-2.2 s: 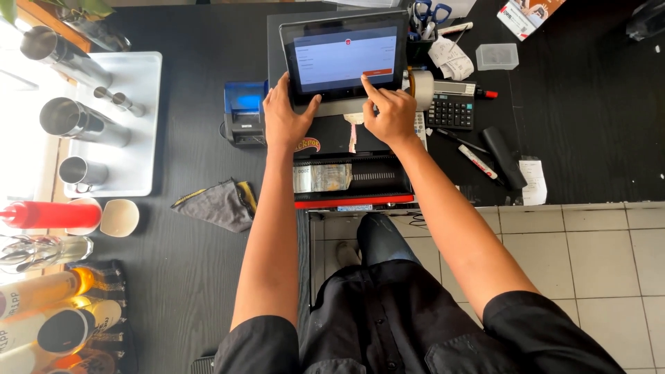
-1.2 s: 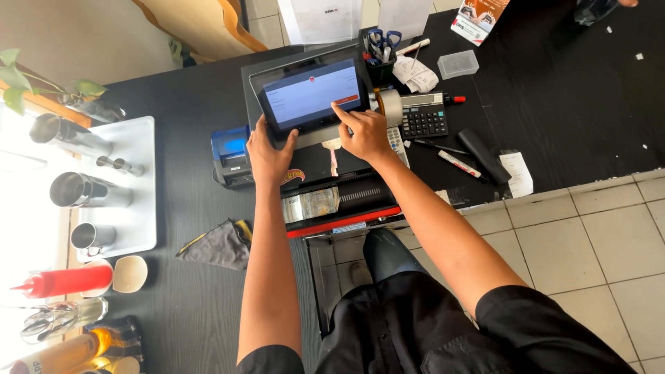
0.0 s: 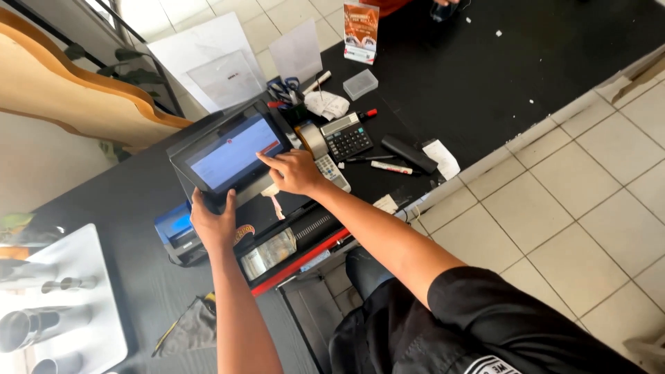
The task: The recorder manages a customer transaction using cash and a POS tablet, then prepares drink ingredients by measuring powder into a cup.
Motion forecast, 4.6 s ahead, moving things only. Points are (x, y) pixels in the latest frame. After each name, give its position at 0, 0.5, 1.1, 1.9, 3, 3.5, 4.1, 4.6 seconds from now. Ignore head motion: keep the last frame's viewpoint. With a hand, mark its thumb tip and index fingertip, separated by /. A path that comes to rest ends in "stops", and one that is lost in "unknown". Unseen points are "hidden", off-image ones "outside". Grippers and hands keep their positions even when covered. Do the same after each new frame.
right hand: (275, 162)/(254, 154) (272, 162)/(249, 154) (271, 162)/(248, 154) (336, 134)/(341, 109) (289, 168)/(275, 154) (293, 167)/(278, 153) (297, 153)/(298, 131) (305, 156)/(309, 128)

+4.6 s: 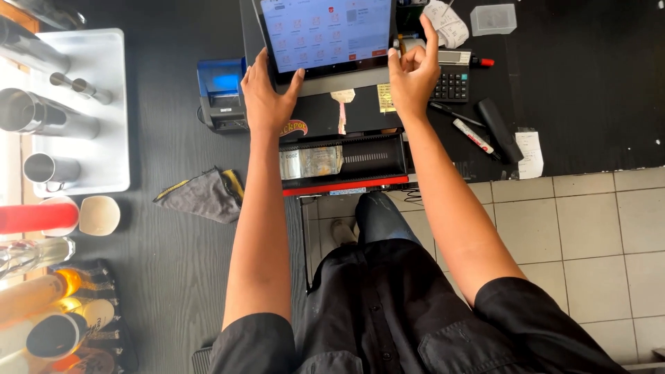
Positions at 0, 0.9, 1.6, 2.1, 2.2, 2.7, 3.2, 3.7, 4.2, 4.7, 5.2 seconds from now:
left hand: (301, 72)/(268, 50) (300, 73)/(265, 51) (305, 74)/(271, 49) (331, 67)/(298, 42) (332, 64)/(299, 44) (320, 54)/(299, 44) (307, 49)/(302, 46) (312, 61)/(293, 66) (334, 49)/(288, 50) (324, 73)/(289, 55) (310, 80)/(282, 60)
right hand: (395, 53)/(425, 16) (367, 63)/(362, 21) (375, 56)/(363, 27) (402, 61)/(396, 32) (402, 63)/(395, 35) (401, 73)/(395, 43) (393, 78)/(381, 58) (384, 75)/(372, 46) (382, 77)/(369, 47) (385, 75)/(370, 60) (395, 72)/(382, 54)

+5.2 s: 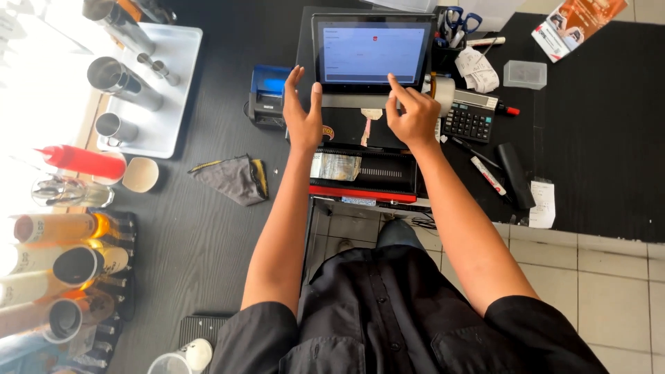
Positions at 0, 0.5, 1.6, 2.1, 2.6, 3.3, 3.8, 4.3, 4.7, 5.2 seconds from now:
left hand: (319, 88)/(300, 70) (314, 307)/(324, 312) (245, 372)/(244, 361) (271, 316)/(272, 309) (286, 276)/(286, 271) (306, 259)/(306, 255) (306, 272)/(308, 269) (307, 303)/(307, 300) outside outside
right hand: (396, 94)/(385, 77) (386, 184)/(373, 171) (282, 270)/(278, 276) (367, 149)/(362, 133) (376, 110)/(371, 88) (361, 104)/(350, 89) (354, 107)/(347, 89) (321, 120)/(308, 108) (267, 262)/(251, 269) outside

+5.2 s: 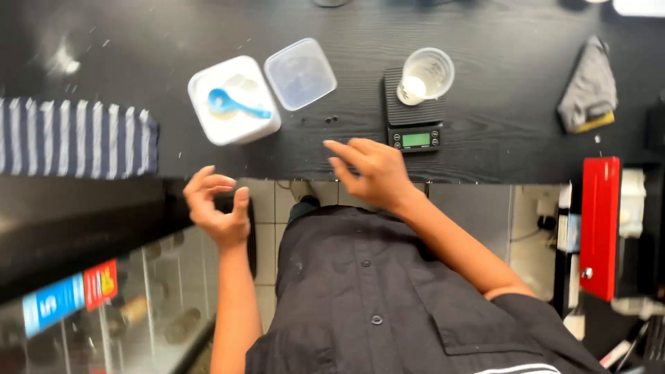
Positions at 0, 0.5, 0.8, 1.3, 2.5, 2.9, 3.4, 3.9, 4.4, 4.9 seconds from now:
square plastic tub of white powder: (234, 101) (236, 107) (247, 106) (248, 109) (240, 107) (236, 103) (233, 102) (229, 99) (229, 95) (217, 89)
blue measuring scoop: (234, 105) (236, 109) (246, 109) (235, 107) (242, 85) (383, 68) (440, 68) (452, 62) (460, 57) (272, 73)
left hand: (252, 186)/(215, 165) (254, 153)/(182, 91) (261, 144)/(192, 90) (259, 143)/(204, 92) (264, 147)/(207, 95) (263, 158)/(202, 102) (265, 163)/(197, 107) (264, 163)/(197, 109) (262, 163)/(194, 108) (264, 157)/(194, 100)
right hand: (338, 156)/(332, 143) (310, 129)/(308, 112) (288, 118)/(285, 105) (244, 107)/(245, 102) (262, 98)/(259, 97) (389, 84)/(385, 83) (446, 76)/(446, 78) (457, 83)/(457, 81) (468, 81)/(466, 80) (300, 92)/(297, 91)

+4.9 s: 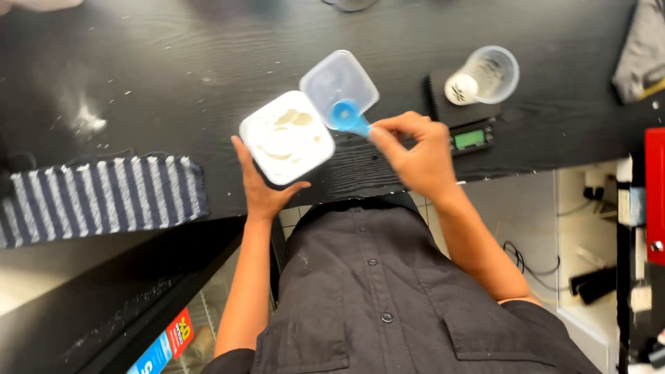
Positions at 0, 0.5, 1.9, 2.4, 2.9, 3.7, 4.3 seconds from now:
square plastic tub of white powder: (287, 138) (273, 145) (273, 145) (284, 145) (275, 145) (267, 143) (290, 148)
clear square plastic lid: (339, 85) (339, 85) (292, 142) (290, 140) (278, 142) (262, 141) (283, 148)
blue measuring scoop: (355, 121) (273, 145) (273, 145) (285, 144) (274, 147) (262, 143) (279, 152)
left hand: (314, 187)/(238, 140) (310, 192)/(221, 137) (234, 141)/(227, 107) (259, 130)/(260, 109) (243, 134)/(245, 112) (234, 132)/(252, 123) (233, 122)/(257, 114)
right hand: (375, 131)/(373, 131) (295, 124)/(300, 116) (317, 156)/(312, 160) (302, 148)/(294, 109) (290, 149)/(288, 96) (278, 147)/(274, 91) (268, 87)/(255, 90)

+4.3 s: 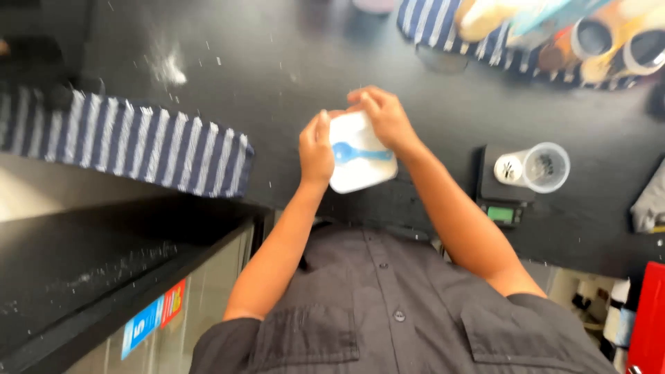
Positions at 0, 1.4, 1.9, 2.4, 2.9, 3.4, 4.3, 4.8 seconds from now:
square plastic tub of white powder: (361, 154) outside outside stops
clear square plastic lid: (361, 152) outside outside stops
blue measuring scoop: (355, 154) outside outside outside outside hidden hidden hidden
left hand: (325, 112)/(345, 114) (282, 3)/outside (231, 1)/(172, 1) outside outside (171, 125)/(126, 122) (418, 203)/(416, 149) (456, 315)/(464, 276)
right hand: (365, 95)/(350, 92) (388, 39)/(433, 6) (374, 32)/outside (385, 77)/(425, 37) (383, 103)/(404, 67) (374, 151)/(379, 129) (478, 264)/(483, 251) (541, 331)/(561, 322)

